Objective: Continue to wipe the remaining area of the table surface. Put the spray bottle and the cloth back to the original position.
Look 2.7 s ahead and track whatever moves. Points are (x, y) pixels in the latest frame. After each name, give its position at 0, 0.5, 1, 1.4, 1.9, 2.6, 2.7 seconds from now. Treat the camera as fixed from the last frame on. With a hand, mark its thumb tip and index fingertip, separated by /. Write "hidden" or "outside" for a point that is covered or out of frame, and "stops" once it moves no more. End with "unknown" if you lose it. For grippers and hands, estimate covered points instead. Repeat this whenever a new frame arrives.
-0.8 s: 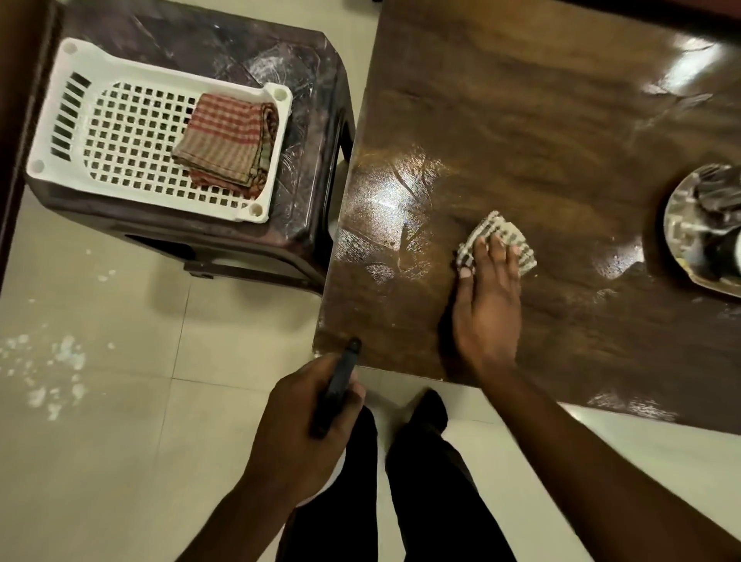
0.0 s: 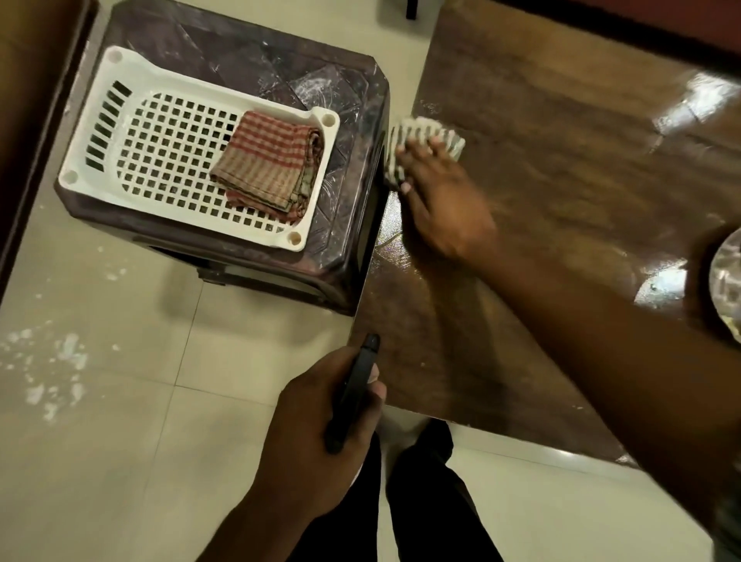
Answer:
green and white checked cloth: (421, 149) (532, 390) (567, 447) outside (298, 442) (219, 136) (229, 143)
white spray bottle with black nozzle: (350, 417) (415, 439) outside hidden hidden (21, 54) (47, 69)
left hand: (381, 377)/(377, 371) (452, 410)/(445, 399) (397, 539)/(339, 466) unknown
right hand: (405, 184)/(401, 148) (531, 434)/(522, 390) (606, 443)/(571, 409) outside (287, 418)/(279, 343) (221, 140)/(219, 126) (232, 138)/(234, 135)

